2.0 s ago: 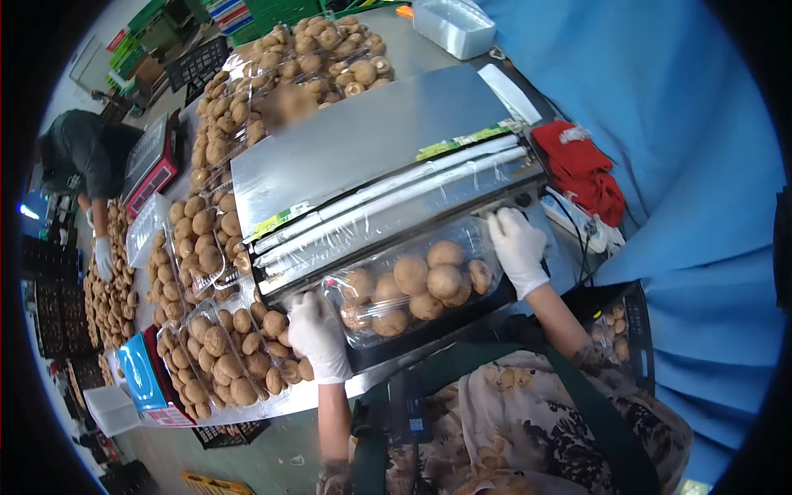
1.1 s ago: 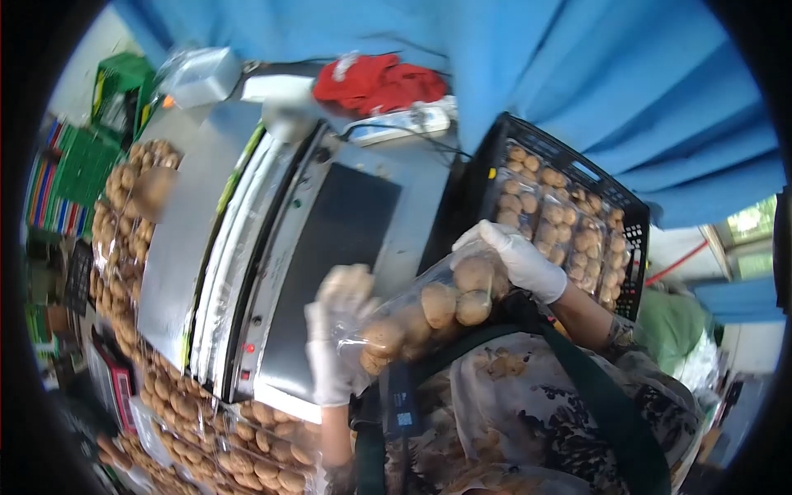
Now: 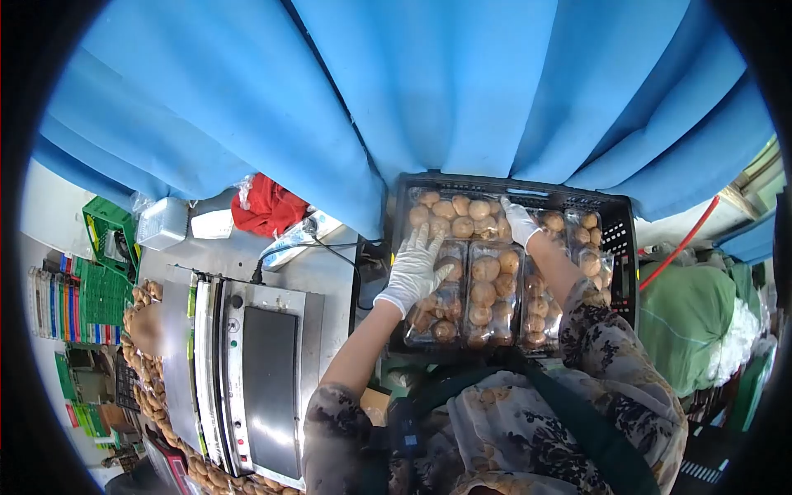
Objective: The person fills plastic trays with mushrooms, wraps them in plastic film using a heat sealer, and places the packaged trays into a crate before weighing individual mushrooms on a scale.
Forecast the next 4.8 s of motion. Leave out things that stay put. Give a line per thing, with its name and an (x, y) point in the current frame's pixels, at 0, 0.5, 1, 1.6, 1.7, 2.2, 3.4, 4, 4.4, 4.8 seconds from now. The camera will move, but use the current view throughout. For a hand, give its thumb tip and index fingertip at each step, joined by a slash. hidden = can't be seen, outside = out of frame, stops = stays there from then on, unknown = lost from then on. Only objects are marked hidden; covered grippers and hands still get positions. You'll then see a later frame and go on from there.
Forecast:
clear plastic tray of mushrooms: (458, 217) (430, 237) hidden hidden hidden hidden hidden hidden hidden hidden
clear plastic tray of mushrooms: (146, 334) (146, 334) (146, 334) (172, 407) (173, 405) (156, 403) (181, 372) (175, 379) stops
left hand: (447, 267)/(437, 230) (437, 277)/(423, 236) (151, 445)/(151, 436) (179, 440)/(183, 440) (181, 436)/(186, 434) (164, 440)/(166, 438) (171, 408)/(160, 399) (179, 409)/(165, 408) (177, 408)/(161, 402) (181, 395)/(161, 386)
right hand: (502, 195)/(501, 203) (484, 212)/(491, 196) (201, 357)/(203, 357) (157, 405)/(163, 399) (163, 403)/(167, 397) (153, 401)/(156, 399) (159, 361)/(152, 347) (164, 365)/(158, 353) (158, 365)/(151, 354) (161, 373)/(156, 367)

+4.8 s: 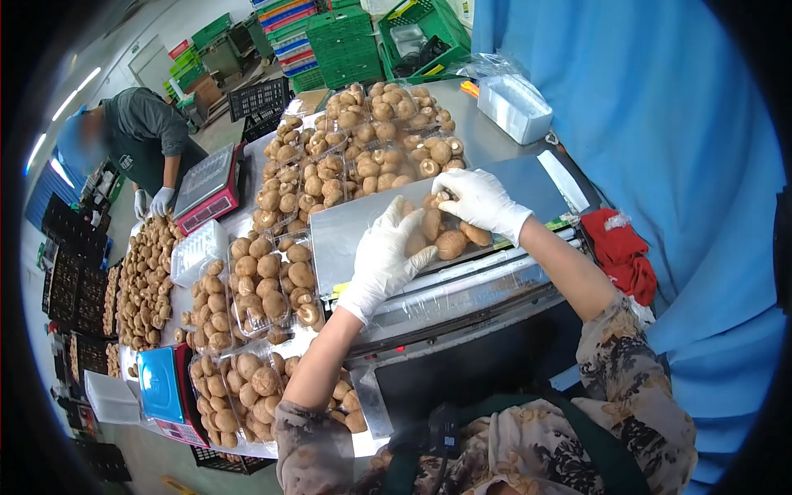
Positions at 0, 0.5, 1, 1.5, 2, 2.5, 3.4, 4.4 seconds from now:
sheet of clear plastic film: hidden hidden hidden hidden (454, 293) (456, 287) (460, 273) (438, 234)
left hand: (434, 251)/(421, 208) (415, 227)/(403, 196) (405, 225)/(405, 198) (384, 217)/(380, 193) (377, 242)/(375, 244) (346, 284)/(338, 283) (259, 322)/(288, 331) (364, 233)/(369, 245)
right hand: (443, 204)/(442, 191) (451, 213)/(447, 199) (449, 218)/(439, 198) (469, 191)/(460, 168) (503, 208)/(501, 189) (545, 214)/(550, 200) (645, 221)/(655, 252) (506, 191)/(508, 208)

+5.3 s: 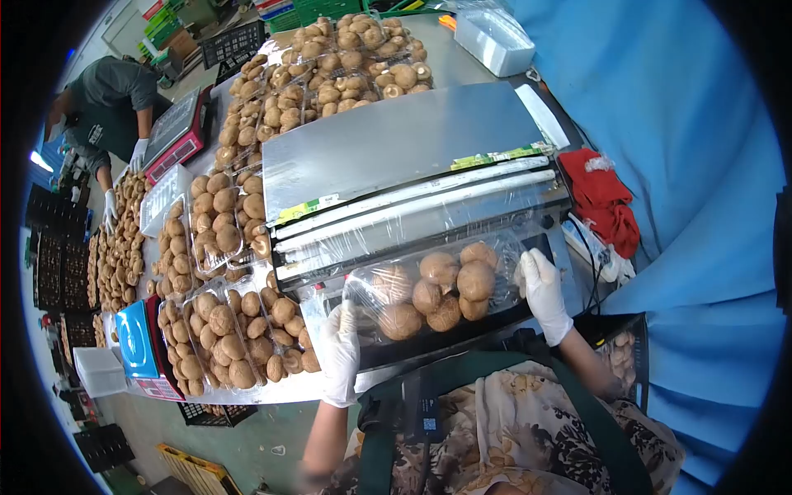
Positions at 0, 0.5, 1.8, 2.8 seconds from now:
clear plastic tray of mushrooms: (433, 291) (444, 281) (575, 425) (628, 433)
sheet of clear plastic film: (433, 285) (432, 281) (513, 381) (617, 418)
left hand: (348, 303)/(364, 313) (340, 281)/(338, 292) (499, 334)/(513, 337) (638, 395)/(637, 387)
right hand: (524, 253)/(521, 269) (520, 227)/(526, 237) (609, 389)/(588, 373) (626, 444)/(620, 440)

